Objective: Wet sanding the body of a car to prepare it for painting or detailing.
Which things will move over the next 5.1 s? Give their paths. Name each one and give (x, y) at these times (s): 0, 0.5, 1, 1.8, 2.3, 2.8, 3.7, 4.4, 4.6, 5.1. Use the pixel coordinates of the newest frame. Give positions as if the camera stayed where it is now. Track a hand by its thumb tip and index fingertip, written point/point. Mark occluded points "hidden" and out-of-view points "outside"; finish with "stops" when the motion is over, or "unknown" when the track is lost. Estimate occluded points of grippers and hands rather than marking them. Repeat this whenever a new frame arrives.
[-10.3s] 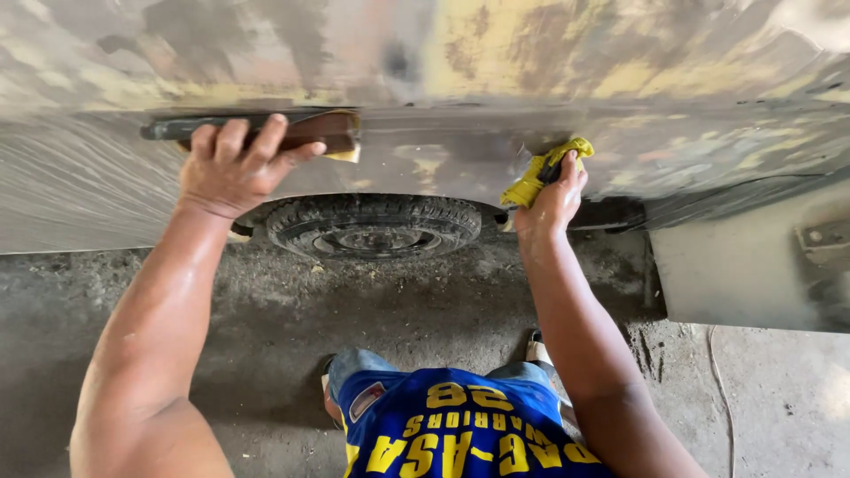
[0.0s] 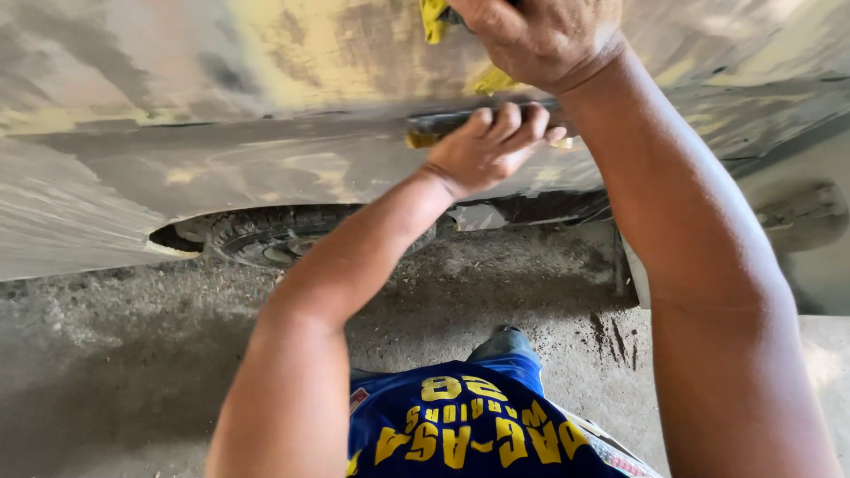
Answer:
long sanding block with sandpaper: (489, 125) (397, 135) (264, 153) (241, 152) (358, 138) (482, 131) (362, 253) (536, 417) (555, 477) outside
yellow and gray rag bundle: hidden hidden (504, 24) (526, 21) (540, 20) (495, 24) (662, 256) (584, 427) outside outside
left hand: (514, 129)/(544, 120) (423, 130)/(457, 145) (298, 177)/(325, 165) (274, 177)/(291, 167) (372, 189)/(409, 158) (498, 138)/(533, 130) (361, 278)/(359, 239) (547, 410)/(565, 411) (579, 470)/(587, 471) outside

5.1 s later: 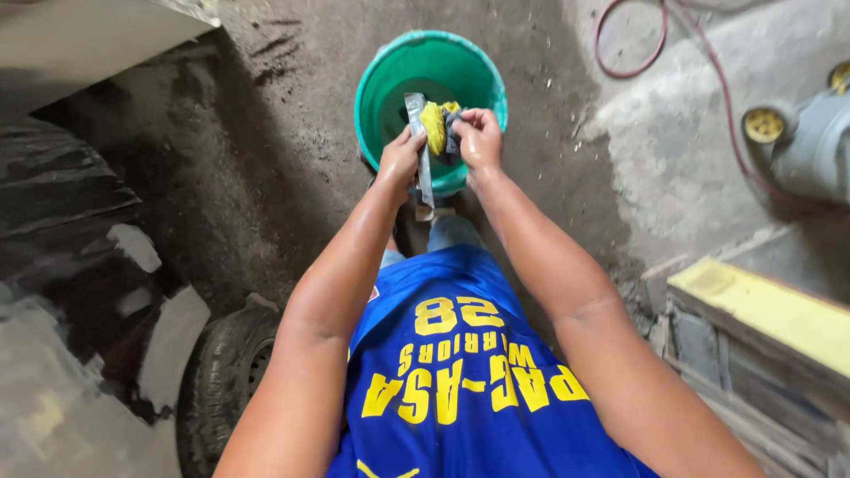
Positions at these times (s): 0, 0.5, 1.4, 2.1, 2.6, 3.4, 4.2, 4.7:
long sanding block with sandpaper: (420, 153) (425, 165) (422, 172) (426, 161) (420, 161) (434, 157) (433, 162) (446, 150)
yellow and gray rag bundle: (442, 126) (443, 107) (440, 162) (428, 127) (435, 131) (434, 115) (446, 144) (470, 108)
left hand: (422, 133)/(422, 121) (423, 130)/(418, 135) (415, 147)/(420, 156) (418, 136)/(431, 139) (406, 140)/(418, 143) (425, 138)/(440, 144) (420, 139)/(427, 139) (443, 134)/(456, 131)
right hand: (453, 121)/(461, 111) (441, 132)/(446, 111) (450, 148)/(452, 159) (432, 97)/(444, 98) (440, 142)/(435, 113) (429, 105)/(438, 99) (448, 155)/(450, 135) (470, 90)/(474, 96)

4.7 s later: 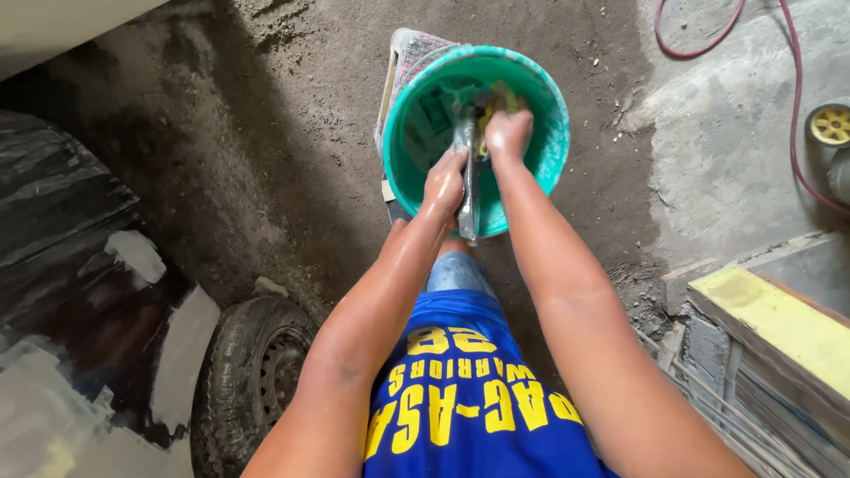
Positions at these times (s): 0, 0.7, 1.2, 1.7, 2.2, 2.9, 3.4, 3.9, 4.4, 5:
long sanding block with sandpaper: (466, 167) (438, 181) (551, 239) (233, 437) outside outside outside outside outside outside
yellow and gray rag bundle: (495, 112) (454, 140) (563, 239) (222, 459) outside outside outside hidden hidden hidden
left hand: (464, 149)/(479, 145) (427, 156)/(441, 168) (547, 216)/(552, 201) (206, 457)/(217, 407) outside outside outside outside outside outside
right hand: (497, 91)/(501, 97) (466, 152)/(457, 133) (578, 228)/(558, 213) (181, 462)/(169, 450) unknown

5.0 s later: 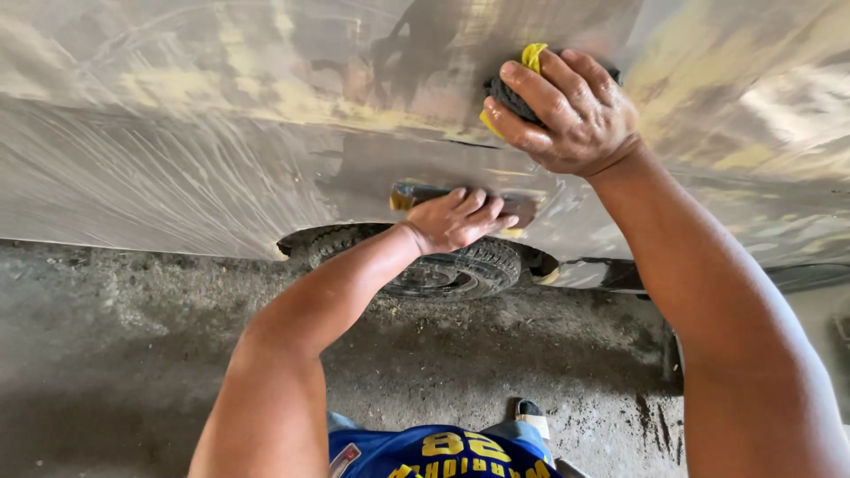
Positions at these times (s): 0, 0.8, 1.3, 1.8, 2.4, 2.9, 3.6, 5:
long sanding block with sandpaper: (466, 204) (378, 179) (363, 189) (362, 166) (430, 150) (373, 149) (450, 149) (399, 140)
yellow and gray rag bundle: (526, 88) (531, 85) (529, 92) (540, 92) (524, 91) (524, 90) (529, 83) (546, 82)
left hand: (481, 223)/(509, 216) (409, 201)/(443, 193) (388, 199)/(426, 205) (394, 183)/(432, 182) (429, 178)/(493, 173) (408, 184)/(448, 170) (461, 188)/(510, 173) (401, 172)/(463, 161)
right hand: (506, 114)/(490, 104) (520, 109)/(500, 100) (519, 116)/(499, 105) (531, 115)/(511, 103) (516, 112)/(497, 103) (514, 113)/(496, 105) (519, 108)/(502, 98) (534, 103)/(521, 95)

